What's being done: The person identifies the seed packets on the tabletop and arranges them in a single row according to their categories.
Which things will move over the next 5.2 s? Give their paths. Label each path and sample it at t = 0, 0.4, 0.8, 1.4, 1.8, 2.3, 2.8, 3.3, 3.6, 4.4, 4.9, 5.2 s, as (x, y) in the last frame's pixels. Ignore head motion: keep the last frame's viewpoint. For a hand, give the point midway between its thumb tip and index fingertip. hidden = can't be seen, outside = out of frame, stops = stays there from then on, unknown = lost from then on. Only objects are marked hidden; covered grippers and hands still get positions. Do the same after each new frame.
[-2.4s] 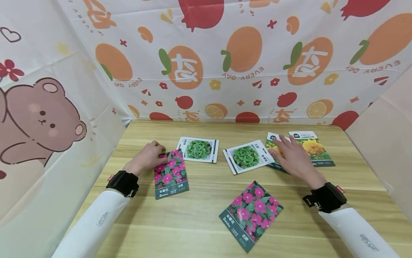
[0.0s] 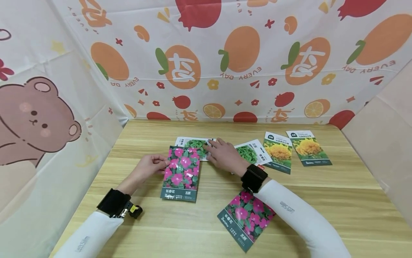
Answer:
pink flower seed packet: (182, 173) (175, 172) (174, 168) (169, 169) stops
pink flower seed packet: (249, 215) (249, 215) (249, 215) (249, 215) (249, 215) (249, 215) (249, 215) (249, 214) (247, 212) (239, 189) (236, 186) (228, 177)
white seed packet with green herb picture: (195, 149) (199, 149) (217, 144) (220, 144) stops
white seed packet with green herb picture: (247, 156) (250, 156) (257, 159) (260, 159) stops
left hand: (165, 165) (158, 164) (156, 160) (153, 163) (152, 163) (157, 156) (187, 155) (196, 157) (203, 159) (227, 172) (224, 173) (215, 167)
right hand: (202, 153) (202, 158) (223, 155) unknown

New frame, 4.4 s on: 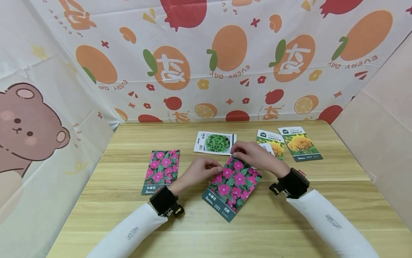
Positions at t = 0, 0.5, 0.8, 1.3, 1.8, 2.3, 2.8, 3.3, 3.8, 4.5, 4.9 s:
pink flower seed packet: (232, 187) (229, 185) (221, 176) (217, 169) (217, 169) (210, 169) (196, 170) stops
left hand: (220, 171) (217, 172) (207, 166) (201, 164) (200, 163) (192, 163) (179, 166) (176, 167) stops
right hand: (231, 156) (229, 152) (238, 148) (235, 153) (233, 154) (224, 154) (209, 156) (206, 157) (207, 159) (218, 153) (221, 152)

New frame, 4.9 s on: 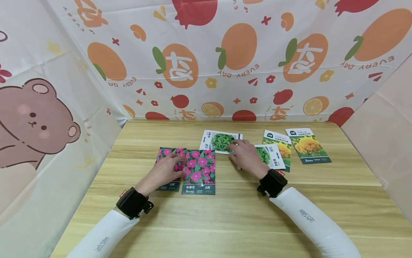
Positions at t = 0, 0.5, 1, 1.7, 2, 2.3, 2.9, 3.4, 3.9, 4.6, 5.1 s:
white seed packet with green herb picture: (221, 142) (221, 143) (238, 141) (253, 144) (253, 144) (253, 144) (254, 143) (253, 143) (239, 145) (238, 154) (236, 163)
white seed packet with green herb picture: (261, 157) (261, 157) (272, 159) (287, 166) stops
yellow marigold seed packet: (277, 150) (277, 150) (279, 149) (292, 151) stops
yellow marigold seed packet: (308, 145) (308, 145) (308, 145) (321, 147) stops
left hand: (181, 167) (190, 169) (190, 171) (190, 170) (191, 162) (203, 143) (208, 135) (211, 131) (218, 137) (220, 147) (210, 145)
right hand: (227, 152) (224, 151) (243, 151) (259, 146) (256, 139) (253, 140) (258, 139) (262, 136) (252, 143) (252, 144) (249, 151)

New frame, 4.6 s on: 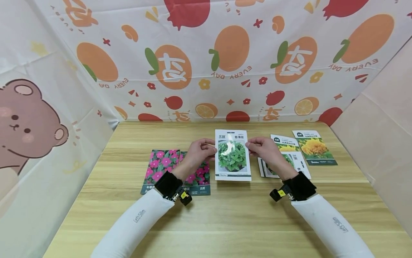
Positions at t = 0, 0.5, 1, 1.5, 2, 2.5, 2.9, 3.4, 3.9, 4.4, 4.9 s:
white seed packet with green herb picture: (232, 155) (231, 163) (227, 168) stops
white seed packet with green herb picture: (283, 165) (283, 165) (283, 165) (283, 165) (283, 165) (283, 165) (283, 165) (283, 164) (273, 159) (257, 159) (248, 153)
left hand: (214, 148) (204, 146) (194, 145) (195, 148) (196, 148) (197, 147) (199, 149) (208, 150) (233, 157) (237, 153) (230, 151)
right hand: (246, 145) (243, 151) (238, 156) (239, 163) (240, 164) (259, 155) (265, 156) (265, 152) (256, 145) (239, 145) (239, 127)

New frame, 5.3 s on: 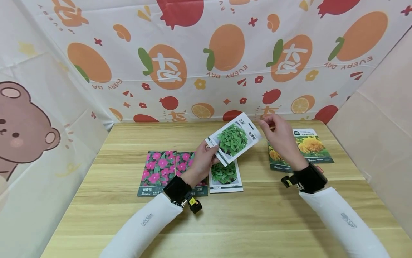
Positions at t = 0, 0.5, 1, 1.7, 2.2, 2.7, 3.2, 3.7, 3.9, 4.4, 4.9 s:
white seed packet with green herb picture: (233, 139) (229, 132) (228, 131) (246, 144) (252, 157) (255, 165) (255, 168) stops
left hand: (215, 143) (210, 139) (210, 139) (214, 147) (224, 162) (233, 172) (236, 177) (236, 178) (236, 178) (236, 178) (229, 168)
right hand: (260, 123) (249, 134) (241, 136) (261, 140) (265, 151) (267, 160) (269, 167) (272, 166) (276, 160) (291, 149) (296, 150)

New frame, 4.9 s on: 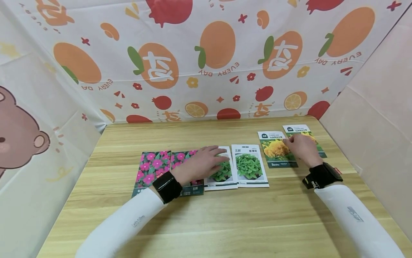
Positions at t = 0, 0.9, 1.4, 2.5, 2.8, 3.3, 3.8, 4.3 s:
yellow marigold seed packet: (277, 149) (276, 149) (278, 149) (279, 162) stops
left hand: (223, 166) (195, 159) (184, 157) (176, 158) stops
right hand: (289, 146) (283, 152) (291, 143) (296, 159) (298, 159) (314, 144) (314, 145) (314, 147)

